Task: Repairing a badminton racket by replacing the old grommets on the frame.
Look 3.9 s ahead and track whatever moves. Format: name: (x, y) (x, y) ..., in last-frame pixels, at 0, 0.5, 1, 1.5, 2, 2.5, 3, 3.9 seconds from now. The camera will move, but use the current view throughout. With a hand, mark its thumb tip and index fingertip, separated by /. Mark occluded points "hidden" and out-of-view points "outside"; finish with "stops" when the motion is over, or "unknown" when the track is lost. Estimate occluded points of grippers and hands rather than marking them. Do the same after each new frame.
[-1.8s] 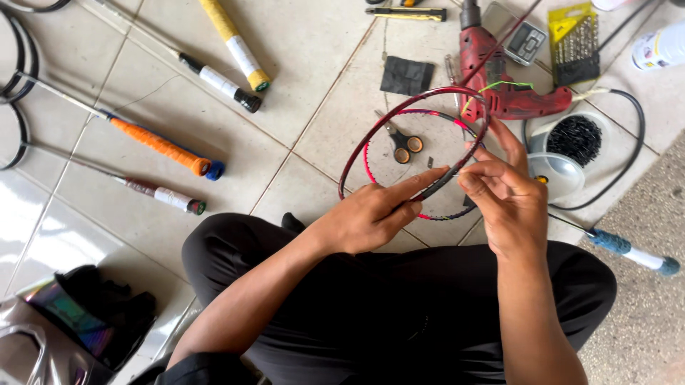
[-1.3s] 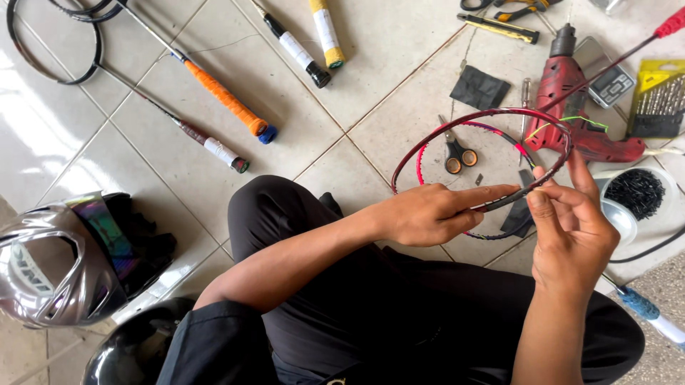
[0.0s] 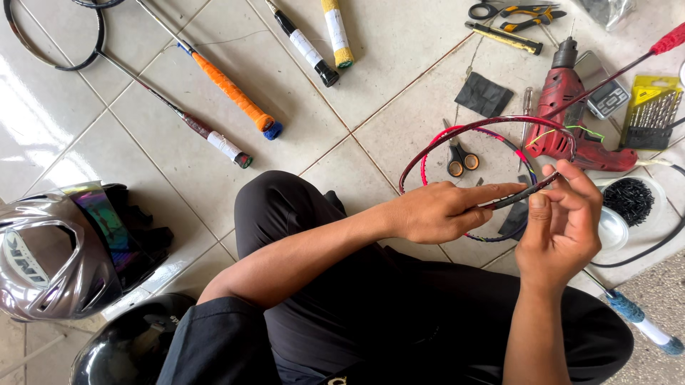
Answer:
dark red badminton racket: (538, 120) (536, 120) (552, 119) (578, 119) (562, 91) (549, 92) (549, 90) (552, 84)
left hand: (488, 214)/(524, 187) (484, 213)/(522, 186) (494, 214)/(531, 191) (501, 213)/(539, 187) (465, 161)/(475, 150) (459, 166)/(462, 158) (459, 164)/(460, 158) (469, 155)/(466, 154)
right hand: (541, 197)/(544, 193) (527, 200)/(534, 195) (523, 200)/(526, 191) (526, 195)/(527, 192) (619, 196)/(578, 185) (588, 202)/(545, 197) (580, 197)/(543, 193) (589, 185)/(547, 178)

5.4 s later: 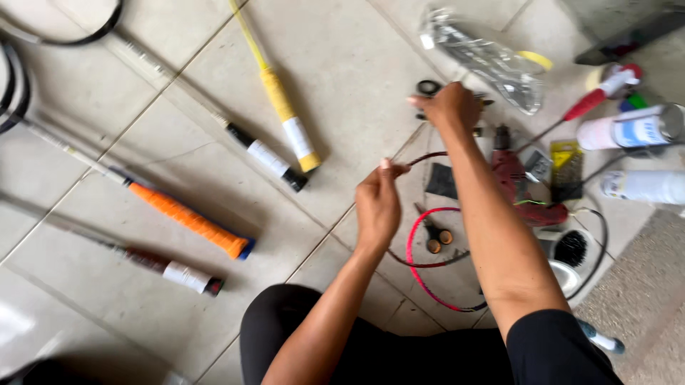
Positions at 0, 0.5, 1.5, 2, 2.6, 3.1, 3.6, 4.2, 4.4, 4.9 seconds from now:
dark red badminton racket: (508, 156) (508, 156) (508, 156) (508, 156) (508, 156) (508, 156) (508, 156) (508, 156) (508, 156) (509, 171)
large black-handled scissors: (433, 92) (395, 109) (386, 165) (383, 169) (386, 156) (346, 149) (352, 149) (387, 94) (385, 102) (386, 106)
short piece of white string: hidden hidden hidden hidden hidden hidden (318, 139) (345, 119) (368, 140) (434, 201)
left hand: (385, 161)/(409, 167) (328, 160)/(330, 142) (345, 144)/(316, 140) (342, 145)/(323, 146) (323, 155)/(330, 153) (324, 155)/(329, 155) (323, 155)/(329, 152) (340, 127)/(340, 133) (360, 123)/(364, 130) (443, 234)/(432, 232)
right hand: (415, 100)/(441, 103) (422, 121)/(427, 133) (401, 198)/(395, 180) (390, 188)/(391, 186) (390, 167)/(405, 173) (343, 162)/(362, 167) (357, 162)/(371, 165) (382, 125)/(387, 120) (400, 125)/(399, 118) (452, 263)/(448, 246)

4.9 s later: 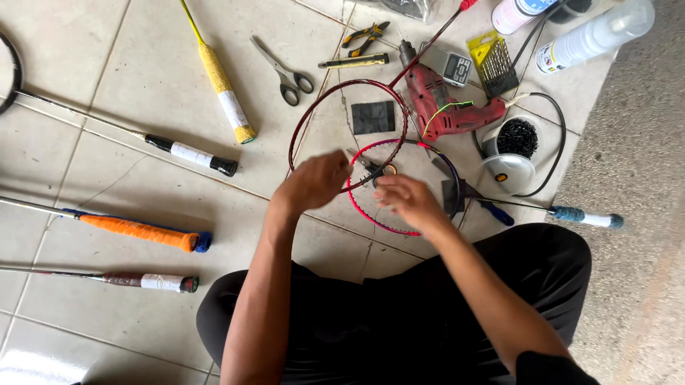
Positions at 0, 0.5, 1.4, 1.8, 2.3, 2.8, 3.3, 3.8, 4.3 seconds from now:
dark red badminton racket: (390, 87) (435, 85) (460, 96) (463, 95) (462, 99) (459, 101) (459, 101) (455, 102) (452, 103)
short piece of white string: (313, 139) (396, 179) hidden hidden hidden hidden hidden hidden hidden
left hand: (350, 169)/(345, 172) (389, 167)/(391, 176) (420, 185)/(420, 183) (435, 192)/(434, 187) (436, 197)/(434, 196) (433, 198)/(432, 197) (434, 198)/(432, 196) (433, 198)/(432, 195) (433, 201)/(425, 197)
right hand: (383, 195)/(379, 182) (413, 194)/(427, 173) (441, 200)/(461, 174) (440, 189)/(446, 185) (466, 194)/(466, 194) (457, 198)/(456, 197) (454, 197)/(454, 196) (454, 198)/(453, 196) (450, 202)/(451, 199)

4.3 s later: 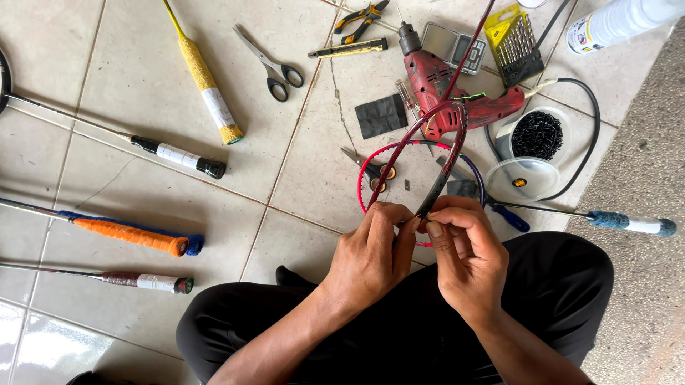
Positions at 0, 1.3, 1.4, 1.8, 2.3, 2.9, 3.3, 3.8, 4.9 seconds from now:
left hand: (412, 224)/(402, 219) (413, 227)/(408, 220) (413, 227)/(408, 221) (413, 229)/(408, 221) (413, 229)/(408, 224) (416, 232)/(411, 225) (415, 232)/(412, 224) (419, 234)/(415, 225) (421, 227)/(427, 213)

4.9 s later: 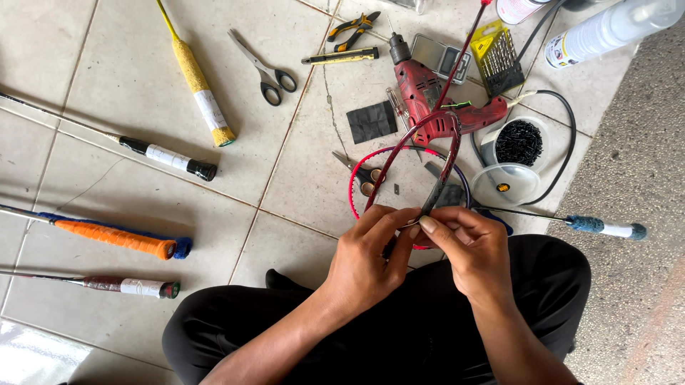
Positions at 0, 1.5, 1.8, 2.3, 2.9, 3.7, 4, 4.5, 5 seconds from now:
dark red badminton racket: (437, 109) (441, 116) (456, 129) (462, 210) (374, 114) (338, 109) (343, 112) (346, 110) (350, 108)
short piece of white string: hidden (377, 212) (356, 224) (353, 356) (333, 231) (338, 222) (352, 219) (357, 216) (364, 218)
small dark gray rectangular piece: (396, 189) (396, 189) (396, 189) (396, 189) (396, 189) (399, 193) (398, 194) (402, 184) (432, 201)
left hand: (413, 224)/(419, 211) (399, 219)/(400, 227) (381, 233)/(377, 242) (384, 364)/(384, 373) (360, 227)/(366, 237) (360, 220)/(359, 223) (374, 220)/(375, 219) (376, 219)/(377, 218) (386, 221)/(386, 219)
right hand: (420, 221)/(423, 220) (405, 227)/(399, 229) (394, 291)/(397, 263) (450, 342)/(440, 331) (512, 217)/(499, 208) (399, 197)/(400, 188) (398, 198)/(400, 191) (404, 186)/(404, 182) (434, 215)/(436, 195)

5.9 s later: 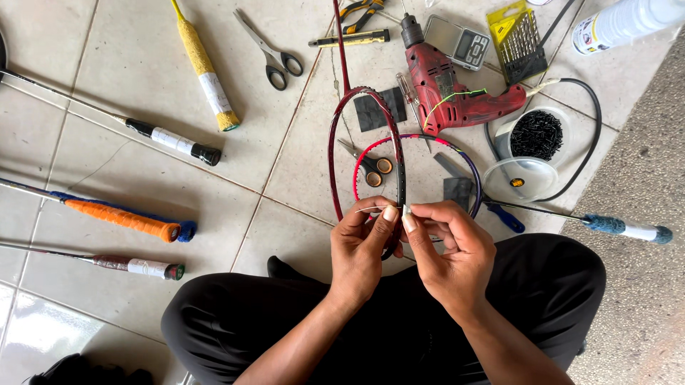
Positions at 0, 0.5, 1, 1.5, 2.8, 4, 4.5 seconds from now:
short piece of white string: (369, 209) (372, 209) (375, 210) (373, 210) (373, 211) (358, 206) (342, 202)
small dark gray rectangular piece: (407, 210) (404, 209) (403, 207) (401, 206) (404, 208) (426, 193) (412, 195)
left hand: (391, 211)/(395, 207) (393, 213)/(396, 208) (395, 213)/(398, 210) (394, 213)/(397, 210) (394, 215)/(397, 212) (376, 209)/(382, 208) (358, 201)/(362, 201)
right hand: (407, 217)/(413, 210) (405, 214)/(409, 209) (406, 214)/(411, 209) (405, 213)/(411, 206) (408, 215)/(414, 212) (431, 199)/(434, 192) (420, 196)/(422, 194)

